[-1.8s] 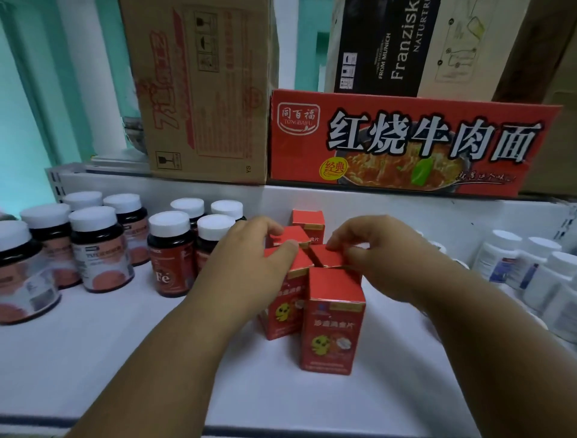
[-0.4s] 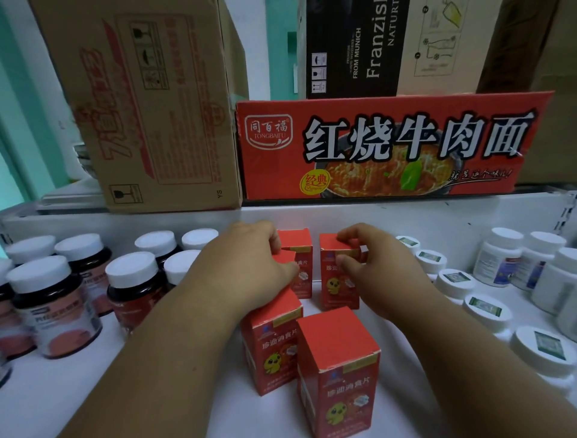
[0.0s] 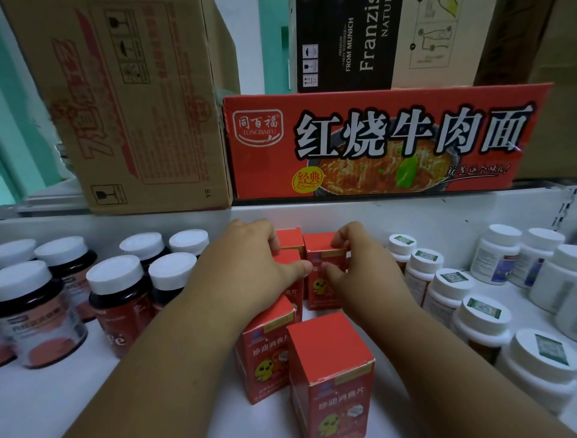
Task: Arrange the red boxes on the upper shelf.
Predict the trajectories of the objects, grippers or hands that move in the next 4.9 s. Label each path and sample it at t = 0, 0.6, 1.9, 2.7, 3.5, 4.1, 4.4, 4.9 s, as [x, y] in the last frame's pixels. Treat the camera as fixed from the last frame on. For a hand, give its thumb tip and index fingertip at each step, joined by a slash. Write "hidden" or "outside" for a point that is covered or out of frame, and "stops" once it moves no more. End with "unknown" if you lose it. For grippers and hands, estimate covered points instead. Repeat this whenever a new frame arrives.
small red box: [331, 379] [331, 379] [339, 302] [329, 287] [330, 283] [324, 281] [325, 284] [324, 286]
small red box: [267, 350] [267, 350] [296, 333] [293, 322] [289, 319] stops
small red box: [325, 270] [315, 239] stops
small red box: [288, 275] [289, 281] [277, 272] [282, 262] stops
left hand: [314, 258]/[282, 250] [291, 251]/[273, 261] [310, 323]/[275, 263] [309, 339]/[296, 273] [316, 344]/[293, 261] [310, 340]/[292, 261] [313, 354]/[289, 269] [285, 343]/[288, 305]
right hand: [326, 264]/[333, 247] [331, 269]/[320, 274] [326, 294]/[340, 255] [309, 283]/[306, 268] [312, 290]/[313, 266] [307, 285]/[310, 262] [308, 292]/[320, 266] [295, 330]/[297, 305]

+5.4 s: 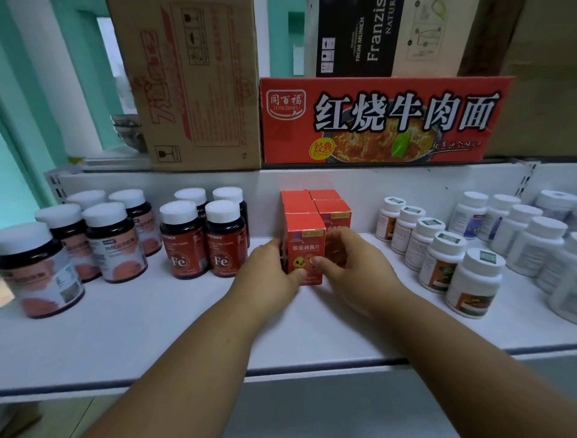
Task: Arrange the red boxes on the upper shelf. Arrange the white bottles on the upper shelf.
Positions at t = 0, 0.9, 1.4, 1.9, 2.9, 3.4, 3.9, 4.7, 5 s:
white bottle with orange label: [474, 283] [474, 283] [486, 281] [465, 271] [428, 255] stops
white bottle with orange label: [442, 262] [442, 262] [442, 260] [415, 259] [408, 261] [408, 261] [406, 253] [397, 236] [395, 231]
white bottle with orange label: [424, 243] [424, 243] [424, 243] [424, 243] [409, 215] [411, 213] [419, 214] [430, 213] [428, 216]
white bottle with orange label: [407, 228] [407, 228] [407, 228] [407, 228] [423, 206] [414, 202] stops
left hand: [306, 270]/[302, 250] [445, 275]/[441, 262] [462, 260]/[461, 226] [427, 243]/[421, 234] [411, 206]/[409, 203] [415, 210]/[414, 203] [423, 244]/[416, 234] [400, 239]/[401, 205] [400, 236]/[387, 201]
right hand: [313, 257]/[318, 239] [481, 255]/[485, 238] [499, 266]/[504, 253] [472, 256]/[481, 244] [429, 208]/[430, 204] [429, 197]/[414, 197] [431, 207]/[431, 220] [425, 211]/[430, 209] [427, 216]/[432, 203]

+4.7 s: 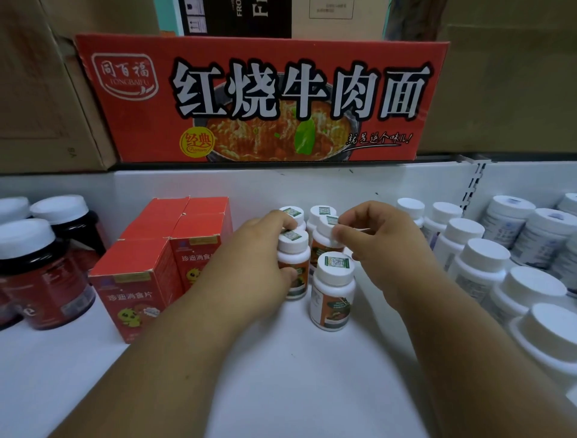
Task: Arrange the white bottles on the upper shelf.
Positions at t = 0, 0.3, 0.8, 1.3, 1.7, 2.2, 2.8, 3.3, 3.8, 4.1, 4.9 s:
white bottle with orange label: [333, 291] [333, 291] [333, 291] [333, 291] [333, 291] [327, 291] [300, 276] [298, 272] [297, 277] stops
white bottle with orange label: [293, 264] [296, 255] [293, 254] [291, 251] [292, 252] [292, 240] stops
white bottle with orange label: [327, 237] [328, 239] [325, 239] [323, 239] [328, 239] [323, 259] [323, 259] [328, 250] stops
white bottle with blue label: [518, 298] [518, 298] [518, 298] [518, 298] [518, 298] [518, 298] [518, 298] [518, 298] [518, 298] [518, 298] [541, 298]
left hand: [296, 269]/[300, 222] [302, 262]/[288, 214] [297, 269]/[286, 245] [289, 267]/[278, 239] [295, 270]/[273, 235] [334, 325]/[305, 283] [318, 304]/[296, 261] [315, 301]/[303, 251] [306, 309]/[281, 261] [303, 303]/[282, 270] [411, 357]/[401, 334]
right hand: [334, 228]/[339, 227] [339, 235]/[345, 217] [322, 244]/[328, 237] [320, 246]/[326, 237] [328, 243]/[334, 234] [326, 292]/[336, 265] [325, 258]/[343, 227] [319, 258]/[318, 238] [333, 259]/[348, 235] [312, 289]/[315, 271] [468, 288]/[468, 262]

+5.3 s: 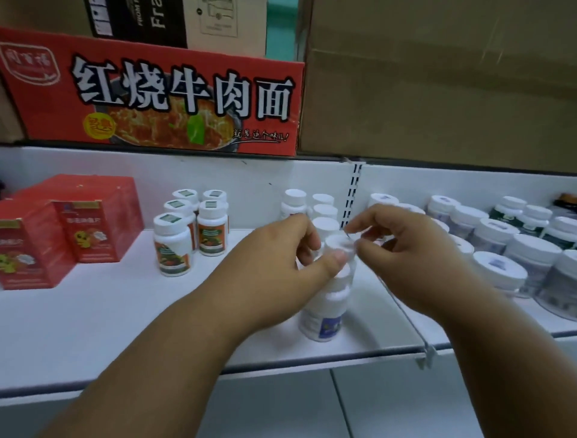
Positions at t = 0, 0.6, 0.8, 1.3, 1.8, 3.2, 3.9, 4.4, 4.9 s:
white bottle with blue label: [325, 307] [339, 274] [320, 275] [322, 279] [322, 279] [322, 279] [325, 271] [303, 242] [303, 245]
white bottle with blue label: [339, 253] [295, 255] [287, 256] [291, 239] [295, 225] [295, 224] [291, 207] stops
white bottle with blue label: [325, 229] [325, 229] [325, 229] [325, 229] [325, 229] [325, 229] [326, 231] [335, 241] [334, 242]
left hand: [347, 251]/[323, 251] [317, 234]/[303, 223] [303, 238]/[295, 222] [298, 226]/[295, 202] [298, 213]/[297, 192] [301, 229]/[295, 205] [322, 241]/[326, 233] [314, 235]/[312, 215] [316, 254]/[294, 232]
right hand: [357, 240]/[346, 233] [343, 257]/[352, 242] [321, 260]/[337, 247] [342, 199]/[324, 197] [319, 191]/[322, 191] [321, 201]/[329, 203] [325, 238]/[327, 223] [342, 225]/[342, 217] [323, 250]/[338, 219]

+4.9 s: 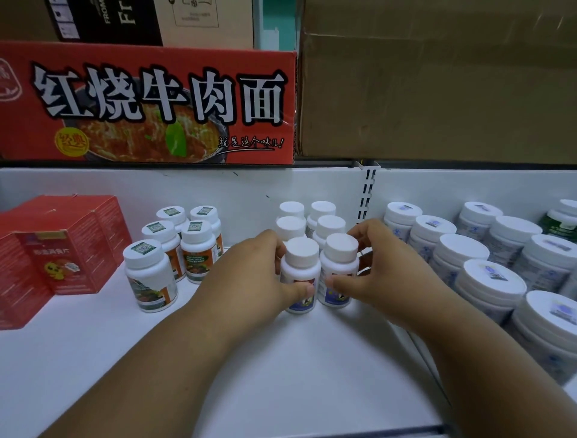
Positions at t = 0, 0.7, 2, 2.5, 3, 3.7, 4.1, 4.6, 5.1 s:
white bottle with blue label: [300, 275] [295, 272] [284, 272] stops
white bottle with blue label: [339, 269] [334, 270] [323, 270] [324, 271] [323, 271] [318, 266] stops
wide white jar with lid sticker: [546, 332] [546, 332] [546, 332] [546, 332] [546, 332] [546, 332] [546, 332] [553, 340] [498, 326]
wide white jar with lid sticker: [487, 289] [487, 289] [487, 289] [487, 289] [487, 289] [487, 289] [487, 289] [517, 307] [464, 296]
left hand: [315, 288]/[289, 260] [311, 291]/[285, 261] [312, 296]/[286, 238] [301, 297]/[268, 257] [299, 297]/[272, 261] [325, 350]/[311, 328] [463, 342]/[454, 319] [512, 314]/[501, 262] [469, 294]/[437, 259]
right hand: [324, 281]/[344, 242] [312, 286]/[306, 231] [307, 293]/[324, 255] [310, 292]/[328, 258] [314, 290]/[333, 258] [351, 303]/[368, 265] [533, 326]/[536, 289] [575, 348]/[567, 304] [535, 344]/[542, 296]

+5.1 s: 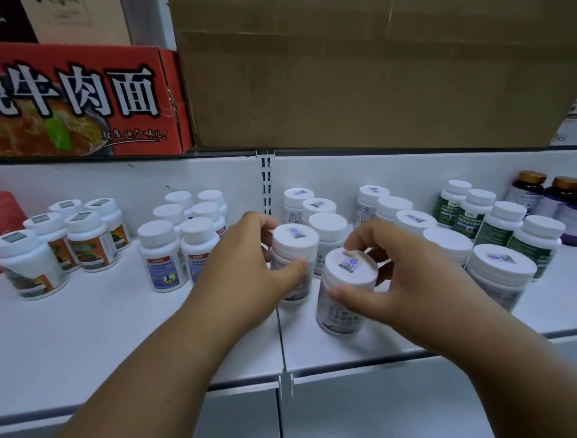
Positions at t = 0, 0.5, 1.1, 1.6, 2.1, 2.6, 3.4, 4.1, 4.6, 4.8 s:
wide white jar with lid sticker: [345, 291] [346, 288] [346, 288] [346, 288] [346, 288] [346, 288] [346, 288] [338, 293] [308, 253] [308, 254]
wide white jar with lid sticker: [294, 262] [290, 241] [299, 227] [299, 226] [298, 225] [299, 226] [300, 224] [296, 209] stops
wide white jar with plain lid: [327, 238] [327, 238] [327, 238] [327, 238] [326, 234] [327, 220] [328, 219] [328, 212] stops
wide white jar with lid sticker: [318, 210] [315, 208] [317, 206] [322, 201] [320, 192] stops
left hand: [306, 261]/[284, 232] [299, 231]/[283, 210] [313, 213]/[305, 189] [310, 224]/[298, 199] [312, 225]/[300, 183] [307, 227]/[296, 181] [309, 231]/[295, 184] [301, 263]/[313, 246] [309, 261]/[305, 231] [313, 263]/[298, 226]
right hand: [329, 297]/[346, 256] [316, 197]/[325, 198] [314, 201]/[329, 198] [325, 187]/[332, 188] [309, 227]/[322, 208] [313, 220]/[330, 200] [315, 220]/[328, 199] [335, 279]/[330, 251] [310, 238]/[312, 222] [314, 221]/[318, 215]

